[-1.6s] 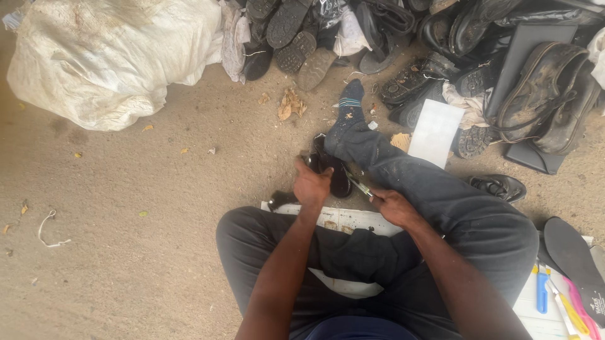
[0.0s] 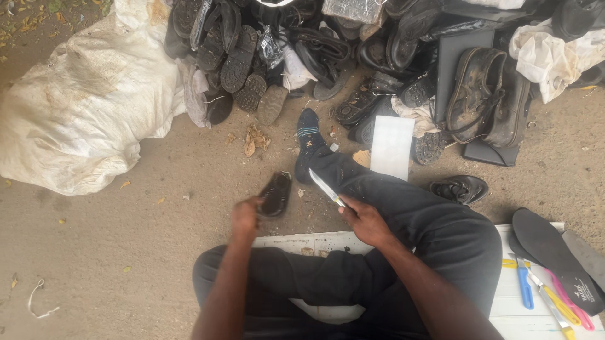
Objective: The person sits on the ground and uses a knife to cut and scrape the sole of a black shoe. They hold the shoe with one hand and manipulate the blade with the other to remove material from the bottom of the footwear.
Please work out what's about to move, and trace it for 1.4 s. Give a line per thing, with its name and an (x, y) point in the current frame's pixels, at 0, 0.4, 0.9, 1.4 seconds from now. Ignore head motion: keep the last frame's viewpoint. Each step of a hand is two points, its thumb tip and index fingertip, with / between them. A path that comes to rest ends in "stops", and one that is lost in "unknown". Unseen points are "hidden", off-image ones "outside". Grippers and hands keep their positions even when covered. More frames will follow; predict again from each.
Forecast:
knife with yellow-collared handle: (331, 193) (347, 137) (407, 87) (334, 203)
dusty black shoe: (372, 121) (372, 121) (379, 105) (295, 203)
left hand: (254, 196)/(258, 197) (184, 151)/(182, 146) (277, 198)/(278, 195) (296, 199)/(281, 184)
right hand: (339, 209)/(341, 194) (361, 155)/(366, 146) (381, 122)/(393, 110) (319, 231)/(319, 219)

